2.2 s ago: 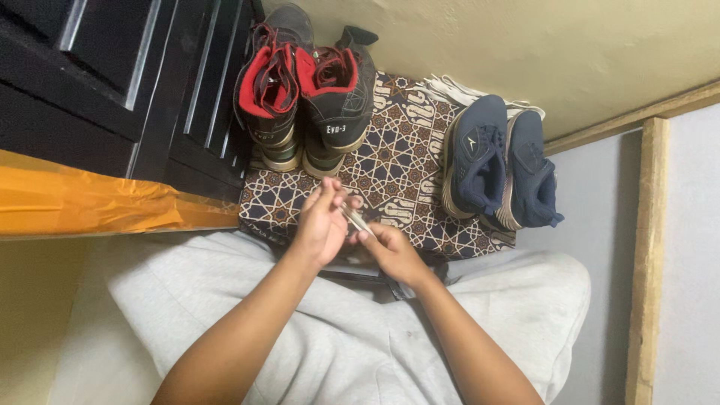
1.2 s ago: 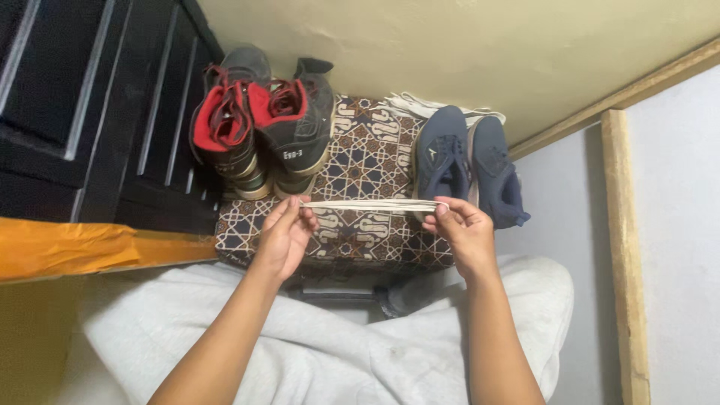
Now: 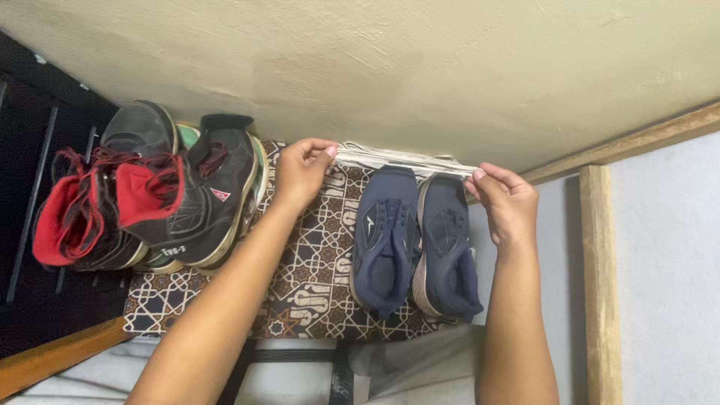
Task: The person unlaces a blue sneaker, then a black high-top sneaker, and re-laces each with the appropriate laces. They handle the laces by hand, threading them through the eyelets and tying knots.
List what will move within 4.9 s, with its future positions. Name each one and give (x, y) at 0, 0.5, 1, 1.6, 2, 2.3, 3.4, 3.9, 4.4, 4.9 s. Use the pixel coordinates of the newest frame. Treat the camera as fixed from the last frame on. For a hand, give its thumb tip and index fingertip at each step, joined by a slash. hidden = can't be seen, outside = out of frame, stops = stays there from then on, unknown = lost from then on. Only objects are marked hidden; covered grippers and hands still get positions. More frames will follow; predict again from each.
white shoelace: (403, 161) (396, 152) (397, 150) (373, 168) stops
black high-top sneaker with red lining: (191, 197) (191, 197) (191, 197) (191, 197) (191, 197) (191, 197) (191, 197) (163, 211) (165, 200) (170, 217)
left hand: (334, 150)/(337, 146) (330, 146)/(331, 144) (333, 145)/(332, 141) (333, 152)/(330, 141) (306, 192)/(309, 178) (258, 233)/(262, 211) (184, 275)/(161, 243) (192, 285)/(156, 250) (192, 276)/(152, 243) (192, 306)/(147, 271)
right hand: (481, 174)/(483, 167) (469, 169)/(467, 163) (470, 163)/(464, 160) (478, 166)/(471, 161) (448, 192)/(451, 181) (380, 233)/(389, 214) (176, 279)/(188, 231) (146, 286)/(104, 229) (152, 283)/(126, 239) (154, 334)/(128, 314)

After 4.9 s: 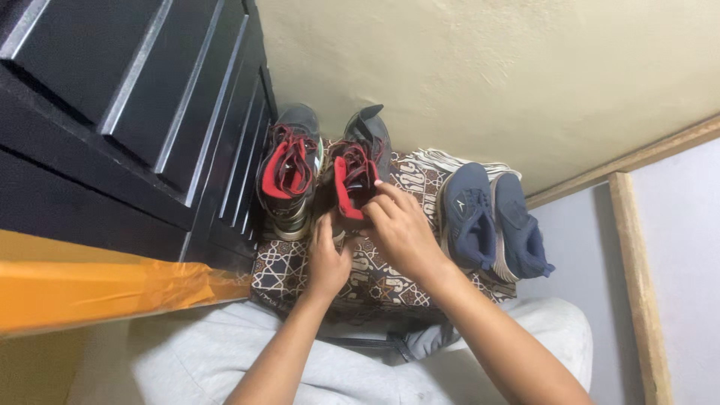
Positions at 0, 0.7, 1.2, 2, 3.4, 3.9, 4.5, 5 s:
black high-top sneaker with red lining: (359, 171) (390, 256) (383, 287) (395, 281) (389, 275) (386, 276) (391, 280) (396, 278)
dark red shoelace: (358, 163) (358, 163) (358, 163) (358, 163) (382, 269) (390, 269) (407, 272) (403, 278)
left hand: (358, 237)/(336, 207) (377, 293)/(358, 255) (361, 321)/(363, 272) (360, 279)/(348, 249) (372, 277)/(360, 239) (361, 278)/(355, 237) (369, 279)/(364, 242) (418, 312)/(416, 304)
right hand: (369, 231)/(367, 209) (362, 308)/(379, 286) (392, 304)/(404, 268) (410, 264)/(416, 262) (392, 273)/(401, 255) (418, 254)/(418, 250) (447, 267)/(443, 264) (433, 276)/(429, 273)

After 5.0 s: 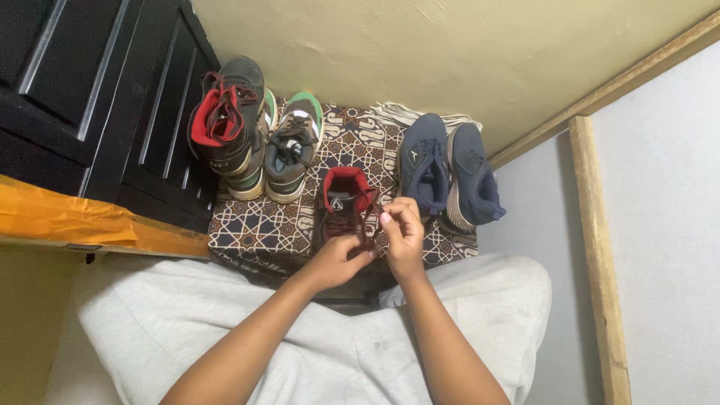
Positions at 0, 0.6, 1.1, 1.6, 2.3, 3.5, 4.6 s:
dark red shoelace: (360, 223) (366, 229) (352, 222) (343, 226) (343, 226) (349, 228) (353, 219)
left hand: (374, 254)/(375, 248) (373, 268)/(375, 277) (334, 246)/(333, 248) (304, 238)/(316, 240) (310, 231)/(302, 239) (337, 230)/(317, 238) (350, 219)/(348, 217)
right hand: (385, 216)/(383, 215) (392, 212)/(405, 178) (387, 212)/(404, 182) (399, 205)/(393, 207) (387, 226)/(391, 211) (372, 211)/(376, 209) (369, 210)/(376, 209)

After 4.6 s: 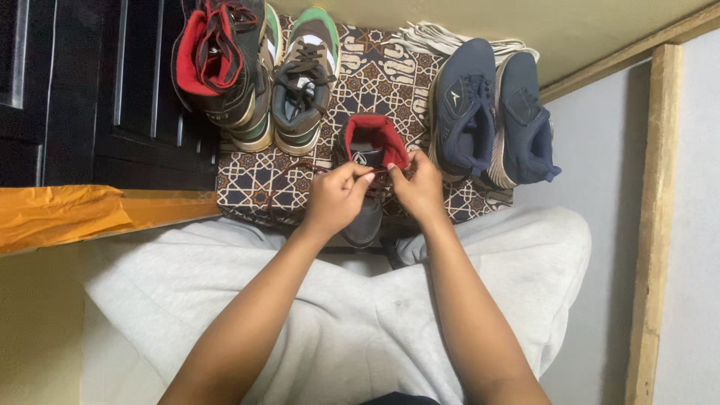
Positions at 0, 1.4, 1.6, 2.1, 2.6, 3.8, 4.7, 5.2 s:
dark red shoelace: (374, 175) (360, 180) (353, 180) (376, 188) (375, 187) (367, 184) stops
left hand: (370, 176)/(367, 173) (343, 159)/(345, 164) (287, 145)/(295, 147) (377, 219)/(374, 222) (410, 263)/(403, 267) (357, 172)/(339, 160) (349, 168)/(331, 159) (348, 171)/(336, 164)
right hand: (392, 165)/(400, 164) (387, 165)/(399, 163) (388, 164)/(400, 160) (382, 170)/(395, 168) (380, 193)/(377, 215) (369, 175)/(366, 166) (410, 171)/(413, 170) (404, 165)/(407, 165)

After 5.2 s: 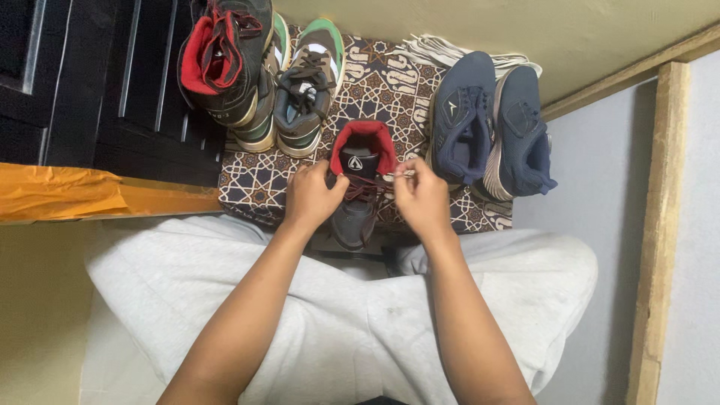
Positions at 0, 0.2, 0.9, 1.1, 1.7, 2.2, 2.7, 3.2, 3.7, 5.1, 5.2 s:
left hand: (344, 176)/(333, 170) (343, 177)/(331, 170) (343, 176)/(330, 166) (341, 175)/(330, 166) (342, 175)/(333, 170) (341, 178)/(333, 171) (342, 177)/(336, 170) (349, 189)/(338, 180) (312, 199)/(318, 189) (319, 192)/(300, 152) (327, 196)/(301, 150)
right hand: (399, 173)/(402, 173) (366, 177)/(370, 172) (370, 177)/(376, 177) (385, 182)/(389, 182) (453, 174)/(447, 177) (420, 160)/(424, 148) (364, 178)/(366, 175) (415, 158)/(419, 146) (385, 192)/(385, 185) (396, 174)/(401, 181) (405, 180)/(408, 191)

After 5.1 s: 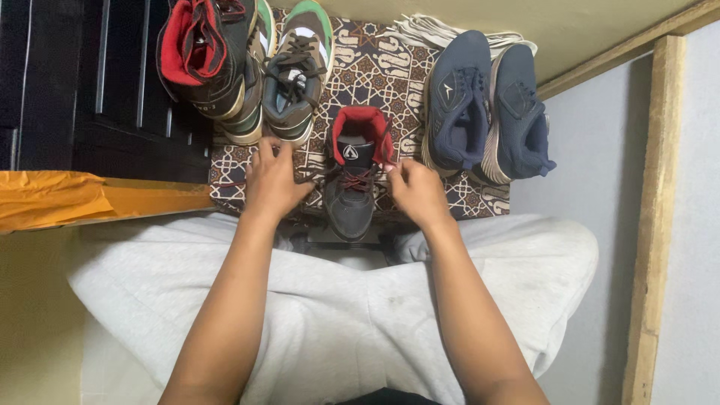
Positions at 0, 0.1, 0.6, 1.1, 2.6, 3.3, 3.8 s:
left hand: (311, 187)/(290, 146) (320, 190)/(291, 143) (341, 169)/(333, 133) (345, 180)/(348, 167) (348, 184)/(350, 169) (332, 186)/(332, 180) (350, 191)/(343, 185)
right hand: (389, 165)/(396, 172) (399, 170)/(403, 182) (419, 203)/(419, 218) (463, 193)/(461, 208) (401, 161)/(392, 159) (383, 165)/(388, 165) (379, 167)/(384, 169)

